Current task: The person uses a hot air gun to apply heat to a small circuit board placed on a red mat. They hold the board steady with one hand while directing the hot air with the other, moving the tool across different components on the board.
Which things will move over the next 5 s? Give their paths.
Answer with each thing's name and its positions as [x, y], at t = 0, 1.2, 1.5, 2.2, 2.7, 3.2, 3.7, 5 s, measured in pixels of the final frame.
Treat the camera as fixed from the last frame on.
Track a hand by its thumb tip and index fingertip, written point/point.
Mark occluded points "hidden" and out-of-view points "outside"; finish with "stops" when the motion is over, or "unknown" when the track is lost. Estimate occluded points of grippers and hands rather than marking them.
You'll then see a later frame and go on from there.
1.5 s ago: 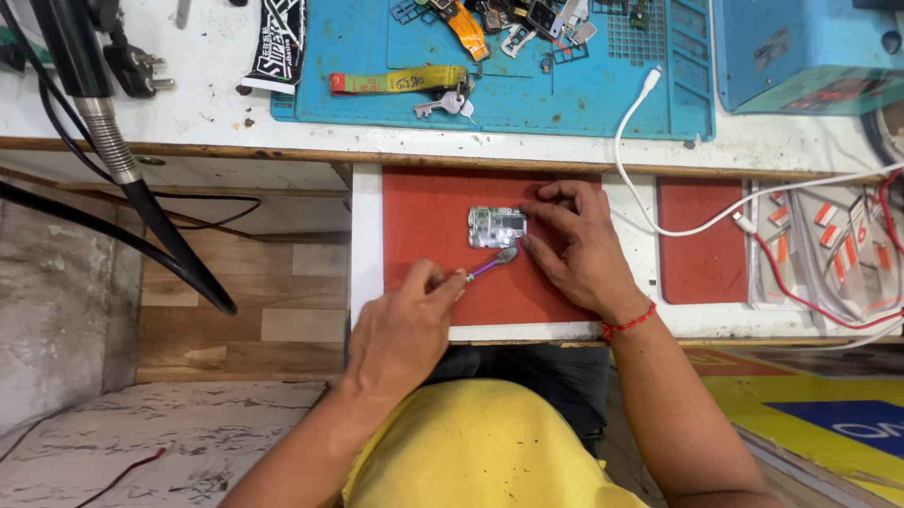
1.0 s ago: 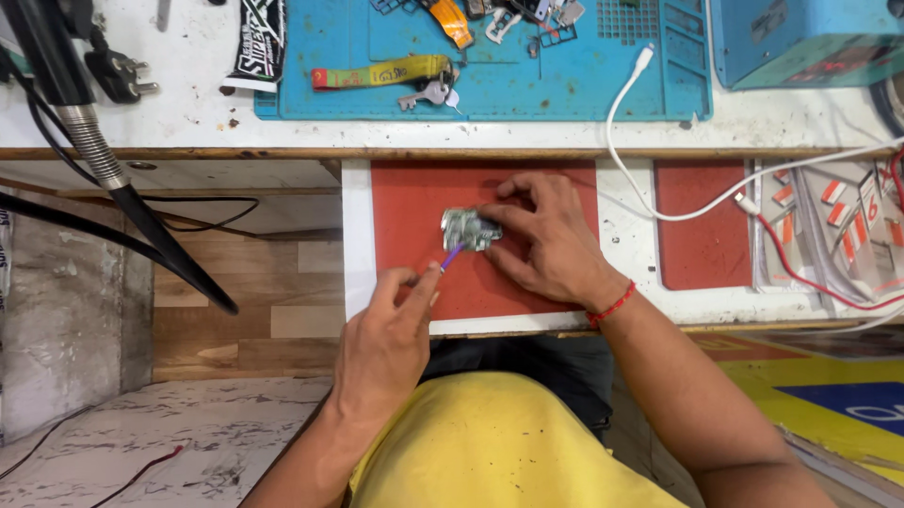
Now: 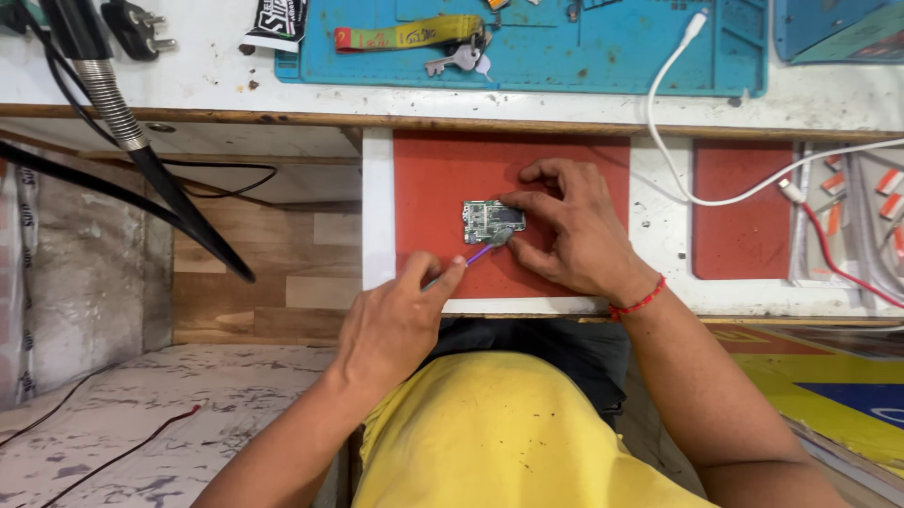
purple and teal toothbrush: [459, 268] [556, 292] [601, 219] [529, 222] [501, 231] [513, 244] [497, 229] [513, 227]
left hand: [432, 290]/[462, 260] [517, 333]/[528, 296] [479, 250]/[452, 192] [480, 251]/[461, 203] [483, 253]/[462, 208] [487, 254]/[468, 211] [487, 256]/[464, 201] [492, 244]/[469, 205]
right hand: [516, 243]/[507, 202] [556, 287]/[525, 288] [599, 233]/[605, 183] [558, 262]/[523, 208] [535, 277]/[501, 219] [544, 281]/[511, 224] [531, 274]/[497, 216] [547, 252]/[514, 206]

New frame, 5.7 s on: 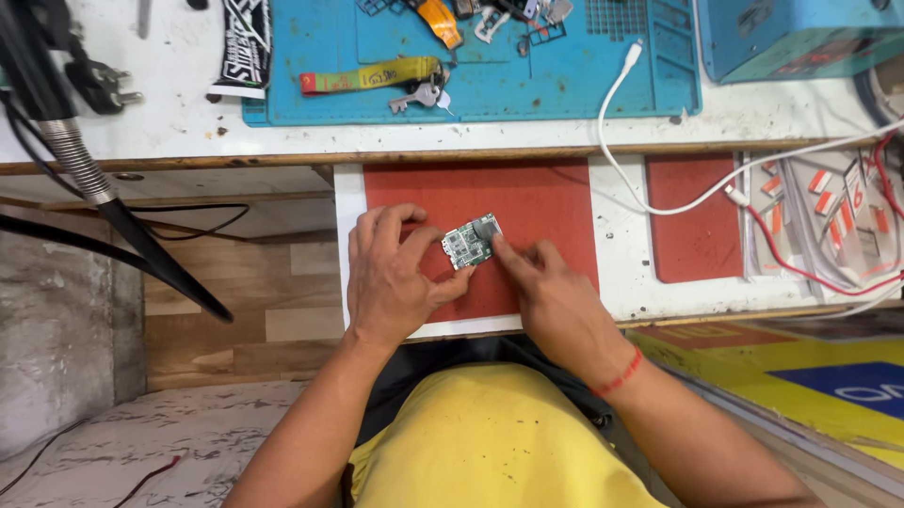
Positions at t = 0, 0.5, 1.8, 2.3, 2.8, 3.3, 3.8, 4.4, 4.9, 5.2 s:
small green circuit board: [472, 241] [464, 242] [472, 249] [480, 256] [480, 259] [488, 265] [487, 260] [481, 259] [480, 262] [482, 253]
purple and teal toothbrush: [503, 250] [500, 257] [495, 264] [500, 264] [504, 264] [508, 249] [510, 264] [506, 261] [510, 243] [496, 270]
left hand: [460, 272]/[438, 240] [461, 277]/[439, 234] [470, 277]/[439, 250] [471, 283]/[442, 256] [472, 282]/[443, 256] [477, 294]/[448, 258] [476, 290]/[452, 251] [477, 279]/[442, 250] stops
right hand: [527, 286]/[494, 236] [526, 279]/[476, 243] [531, 296]/[496, 245] [529, 305]/[495, 255] [528, 301]/[496, 253] [541, 294]/[495, 248] [535, 297]/[508, 253] [529, 291]/[500, 249] [527, 288]/[501, 243] [529, 300]/[496, 251]

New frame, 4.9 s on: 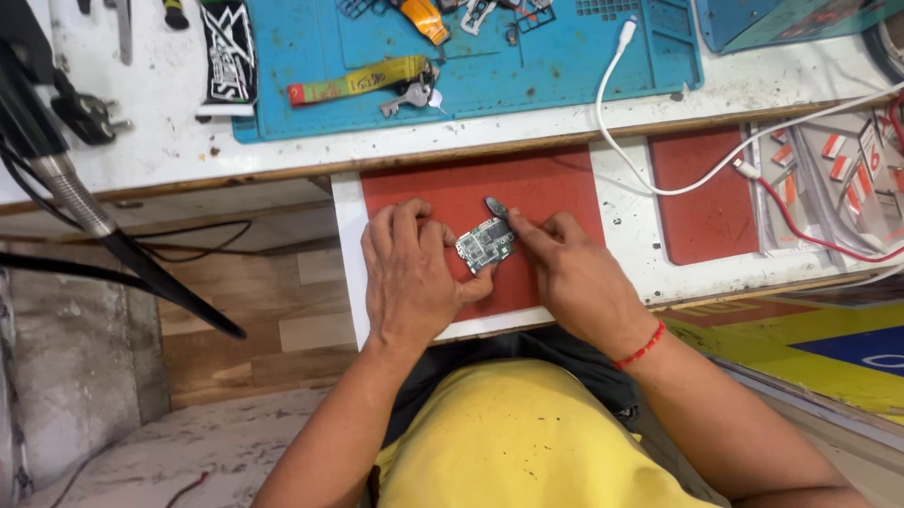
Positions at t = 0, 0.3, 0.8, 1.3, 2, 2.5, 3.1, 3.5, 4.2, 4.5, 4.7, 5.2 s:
small green circuit board: [486, 244] [488, 235] [485, 238] [509, 291] [509, 291] [509, 291] [503, 272] [533, 254] [560, 262] stops
purple and teal toothbrush: [517, 224] [504, 253] [516, 239] [641, 257] [633, 253] stops
black hot air gun with hose: [17, 106] [17, 106] [17, 106] [54, 52] [468, 335] [389, 342] [398, 318] [430, 292] [389, 297] [380, 282] [384, 292] [424, 296]
left hand: [485, 267]/[446, 239] [485, 267]/[447, 240] [483, 263]/[443, 238] [159, 116]/[51, 90] [429, 316]/[449, 290] [412, 289]/[426, 260] [438, 271]/[442, 254] [454, 255]/[461, 243] [357, 290]/[378, 269] [346, 276]/[364, 262] [365, 264]/[383, 262] [395, 278]/[405, 267]
right hand: [538, 268]/[507, 224] [541, 280]/[503, 233] [552, 273]/[512, 226] [626, 272]/[649, 235] [517, 297]/[520, 253] [477, 344]/[491, 274] [527, 266]/[498, 213] [545, 252]/[543, 217] [527, 273]/[524, 239] [524, 274]/[515, 242] [525, 273]/[515, 244] [531, 272]/[519, 243]

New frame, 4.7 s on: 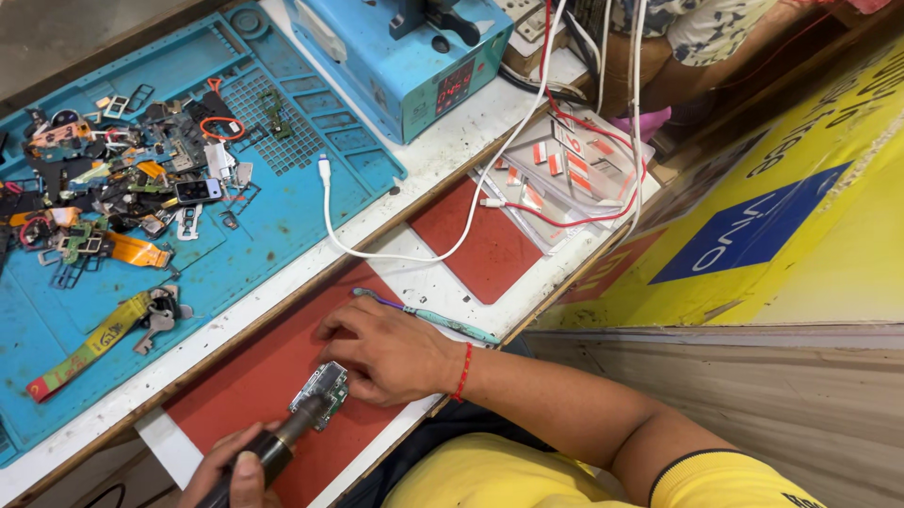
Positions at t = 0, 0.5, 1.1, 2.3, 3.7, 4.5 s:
small green circuit board: [321, 392] [320, 393] [323, 395] [286, 397] [290, 392] [294, 408]
black hot air gun with hose: [257, 463] [240, 482] [226, 479] [193, 503] [221, 493] [215, 502]
left hand: [239, 437]/[263, 419] [237, 459]/[252, 434] [222, 465]/[241, 442] [241, 432]/[253, 408] [267, 423]/[261, 398] [266, 424]/[261, 402]
right hand: [353, 380]/[324, 364] [356, 376]/[325, 362] [351, 378]/[321, 364] [350, 351]/[325, 337] [355, 349]/[327, 327] [359, 352]/[328, 336]

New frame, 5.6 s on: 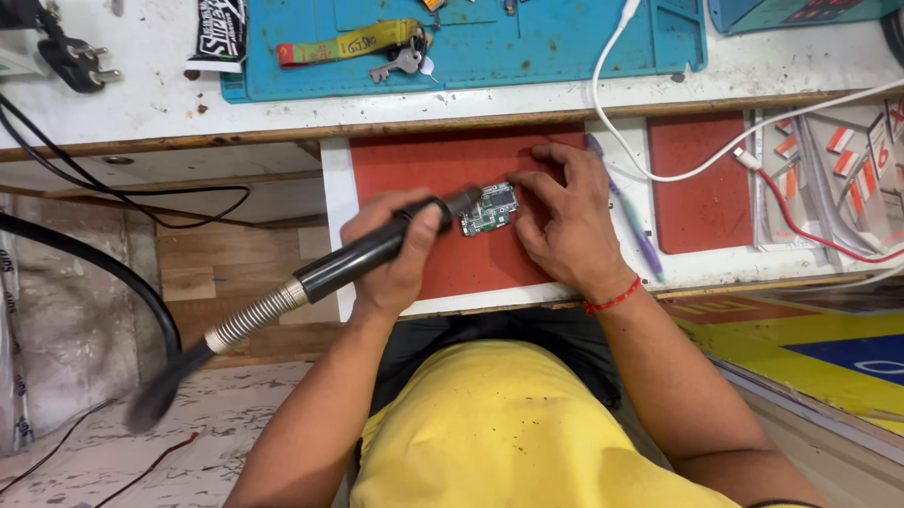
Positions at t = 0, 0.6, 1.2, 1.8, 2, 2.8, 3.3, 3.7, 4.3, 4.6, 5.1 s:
small green circuit board: [489, 207] [483, 203] [488, 209] [491, 194] [492, 192] [491, 200] [490, 197] [491, 194] [494, 200] [496, 189] [493, 186]
black hot air gun with hose: [381, 246] [398, 254] [378, 246] [387, 248] [390, 253] [392, 239] [393, 246] [402, 250] [380, 236] [389, 241] [401, 248]
left hand: [439, 214]/[431, 196] [448, 228]/[444, 208] [436, 213]/[432, 200] [442, 218]/[439, 201] [442, 218]/[435, 200] [453, 222]/[444, 194] [445, 224]/[442, 200] [455, 222]/[442, 196] [440, 212]/[433, 187] [447, 221]/[442, 197] [457, 234]/[446, 201]
right hand: [525, 212]/[515, 176] [521, 213]/[508, 175] [524, 210]/[508, 176] [526, 200]/[515, 168] [528, 202]/[520, 163] [526, 199]/[514, 166] [526, 204]/[510, 167] [527, 197]/[516, 165] [526, 205]/[512, 167] [530, 195]/[517, 157] [528, 192]/[524, 156]

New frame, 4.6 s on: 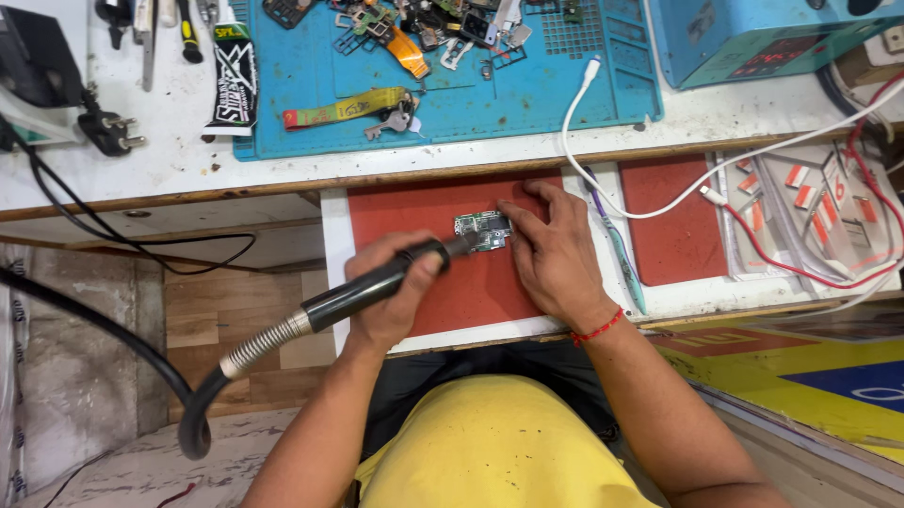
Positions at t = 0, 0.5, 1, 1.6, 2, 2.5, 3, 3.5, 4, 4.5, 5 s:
left hand: [437, 261]/[433, 239] [447, 273]/[437, 242] [438, 263]/[431, 239] [443, 261]/[436, 238] [426, 253]/[421, 235] [429, 255]/[425, 239] [442, 260]/[435, 241] [436, 259]/[428, 241] [439, 258]/[428, 235] [426, 251]/[417, 231] [427, 260]/[425, 243]
right hand: [515, 235]/[501, 201] [513, 232]/[507, 200] [510, 243]/[493, 210] [510, 244]/[496, 216] [513, 236]/[512, 205] [508, 257]/[501, 203] [519, 249]/[500, 204] [523, 244]/[499, 214] [511, 248]/[493, 210] [511, 249]/[502, 219] [491, 261]/[491, 214]

